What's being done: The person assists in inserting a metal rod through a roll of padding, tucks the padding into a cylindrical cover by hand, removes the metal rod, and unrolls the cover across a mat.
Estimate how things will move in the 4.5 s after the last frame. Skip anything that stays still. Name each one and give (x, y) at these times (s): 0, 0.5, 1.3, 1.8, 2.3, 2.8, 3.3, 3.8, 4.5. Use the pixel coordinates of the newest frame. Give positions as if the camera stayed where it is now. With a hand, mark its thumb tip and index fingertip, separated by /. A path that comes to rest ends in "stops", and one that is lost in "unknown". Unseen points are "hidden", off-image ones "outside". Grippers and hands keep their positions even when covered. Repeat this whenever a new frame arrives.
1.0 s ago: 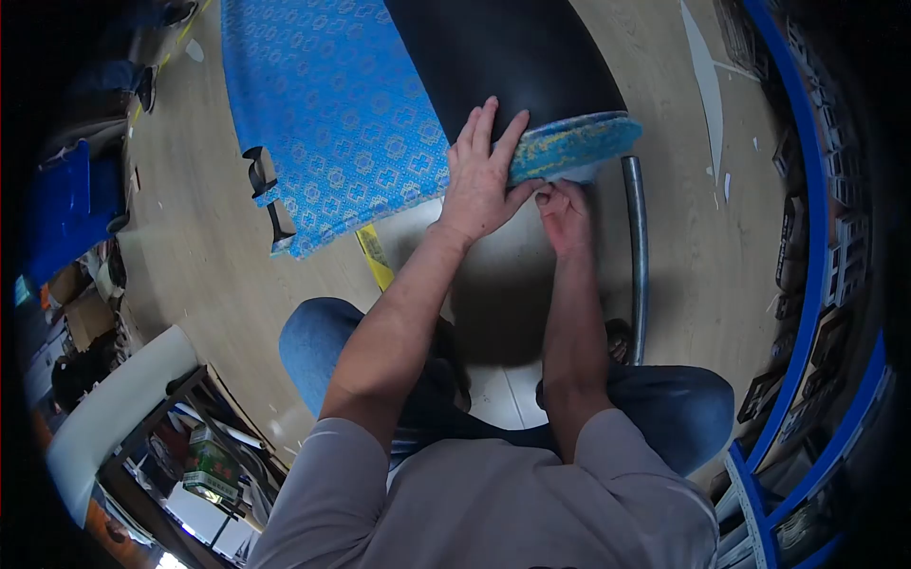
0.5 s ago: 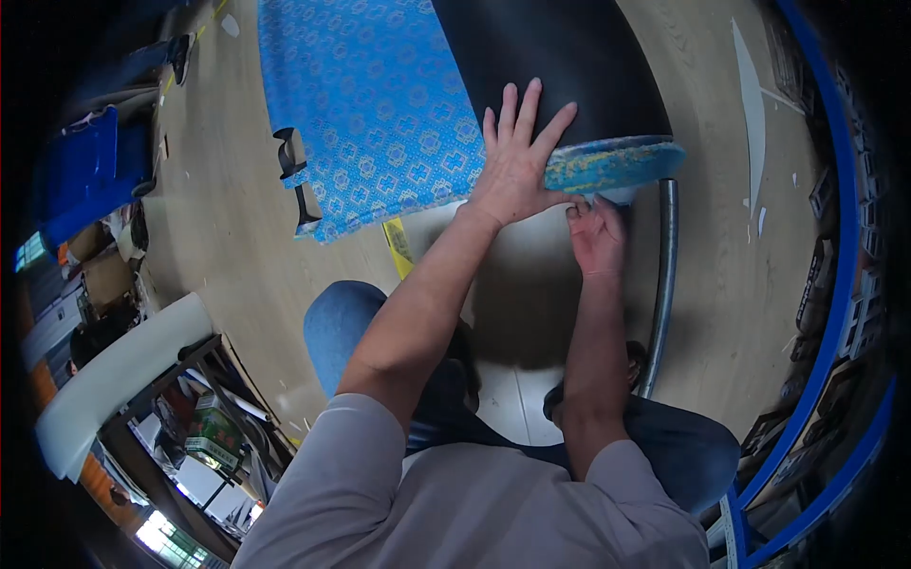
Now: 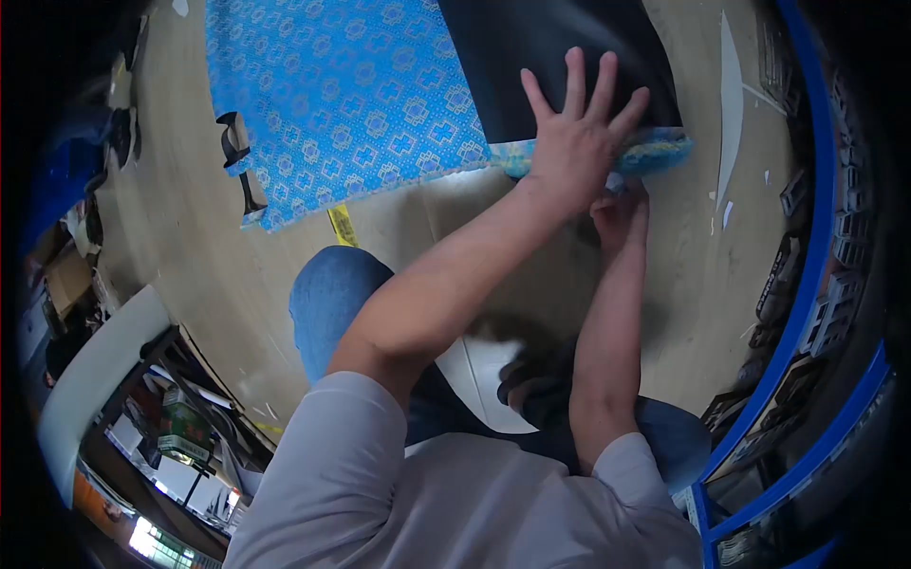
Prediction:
roll of blue patterned fabric with black backing: (562, 64) (546, 35) outside outside (556, 21) (570, 21) (547, 35) (547, 38) outside
left hand: (607, 158)/(642, 96) (586, 179)/(633, 98) (579, 201)/(614, 101) (582, 196)/(615, 105) (593, 193)/(621, 107) (597, 197)/(619, 106) (593, 197)/(618, 106) (592, 195)/(616, 106) (584, 202)/(613, 100)
right hand: (626, 167)/(609, 159) (631, 194)/(615, 173) (589, 199)/(590, 177) (578, 179)/(582, 165) (584, 182)/(577, 177) (595, 172)/(589, 159) (590, 179)/(592, 171) (597, 175)/(605, 176) (606, 184)/(601, 170)

